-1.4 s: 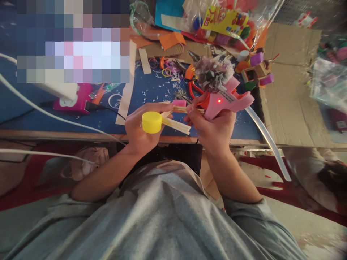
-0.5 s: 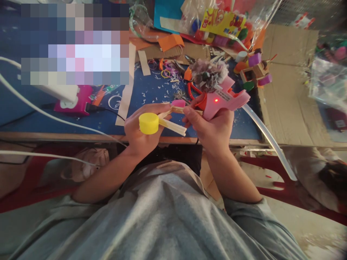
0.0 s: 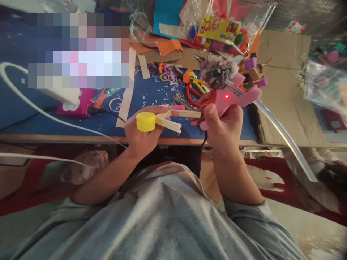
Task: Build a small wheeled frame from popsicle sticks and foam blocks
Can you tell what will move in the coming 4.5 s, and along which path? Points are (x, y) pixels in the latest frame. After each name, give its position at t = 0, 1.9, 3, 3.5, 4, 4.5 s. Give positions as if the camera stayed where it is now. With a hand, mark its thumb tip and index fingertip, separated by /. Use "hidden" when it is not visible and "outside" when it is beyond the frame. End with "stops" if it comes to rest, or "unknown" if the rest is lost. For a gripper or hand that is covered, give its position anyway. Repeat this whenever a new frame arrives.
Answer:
popsicle stick frame with yellow and pink wheels: (164, 118) (150, 100) (165, 108) (165, 107) (165, 108) (163, 106)
pink hot glue gun: (230, 97) (238, 107) stops
left hand: (172, 123)/(166, 113) (158, 102)/(154, 98) (176, 121)/(168, 105) (174, 119)/(168, 106) stops
right hand: (206, 102)/(199, 104) (242, 109)/(237, 112) (181, 115)/(178, 113) (179, 117)/(177, 116) (178, 117)/(177, 115) (178, 112)/(174, 114)

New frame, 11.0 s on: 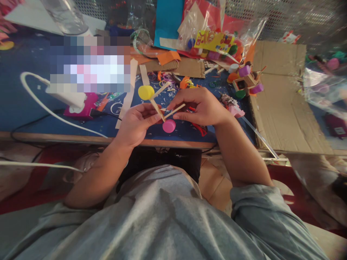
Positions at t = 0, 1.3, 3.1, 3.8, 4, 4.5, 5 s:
popsicle stick frame with yellow and pink wheels: (158, 109) (153, 96) hidden (150, 91) (148, 88) (138, 85) (147, 88)
left hand: (164, 116)/(160, 108) (155, 109)/(145, 98) unknown
right hand: (171, 119)/(167, 111) (163, 106)/(168, 101) (142, 113)/(150, 112) (137, 106)/(151, 113) (149, 112)/(160, 117) (219, 91)/(213, 105) (142, 122)/(147, 99)

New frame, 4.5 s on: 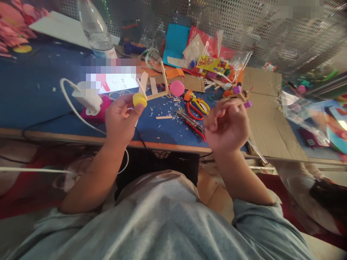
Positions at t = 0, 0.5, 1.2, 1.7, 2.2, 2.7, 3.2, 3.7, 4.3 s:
popsicle stick frame with yellow and pink wheels: (157, 95) (167, 98) (164, 99) (159, 96) (160, 97) (171, 108) (166, 102) (163, 101) (171, 110)
left hand: (145, 104)/(140, 96) (152, 107)/(146, 99) (151, 108)/(144, 99) (147, 107)/(140, 98) (147, 107)/(140, 99) (155, 115)/(152, 106) (151, 110)/(146, 102) (150, 108)/(144, 101) (152, 117)/(149, 108)
right hand: (228, 105)/(220, 115) (157, 126)/(160, 106) (159, 139)/(162, 150) (266, 208)/(236, 202) (264, 120)/(264, 113) (181, 109)/(180, 113) (185, 137)/(182, 145) unknown

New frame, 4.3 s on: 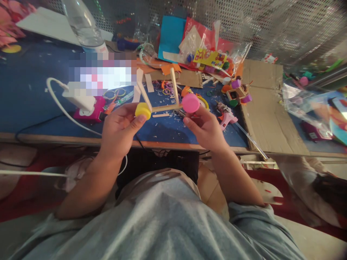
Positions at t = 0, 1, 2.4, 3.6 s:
popsicle stick frame with yellow and pink wheels: (165, 108) (170, 113) (174, 116) (174, 114)
left hand: (146, 115)/(143, 107) (151, 118)/(148, 108) (153, 122)/(152, 114) (155, 118)/(153, 112)
right hand: (181, 120)/(179, 112) (170, 134)/(167, 138) (171, 133)/(166, 136) (163, 122)/(164, 125)

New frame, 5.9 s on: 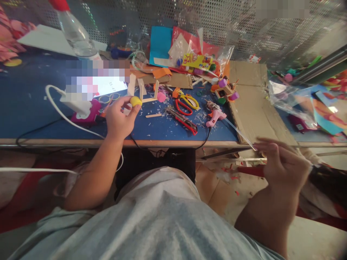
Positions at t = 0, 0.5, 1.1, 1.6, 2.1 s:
popsicle stick frame with yellow and pink wheels: (149, 100) (149, 104) (149, 106) (138, 104) (138, 104)
left hand: (140, 104)/(136, 100) (138, 108)/(135, 105) (138, 108)/(131, 94) (147, 112)/(194, 120) (77, 105)/(150, 86)
right hand: (266, 143)/(255, 144) (264, 146)/(247, 139) (260, 133)/(222, 120) (169, 167)/(164, 134) (169, 118)/(164, 90)

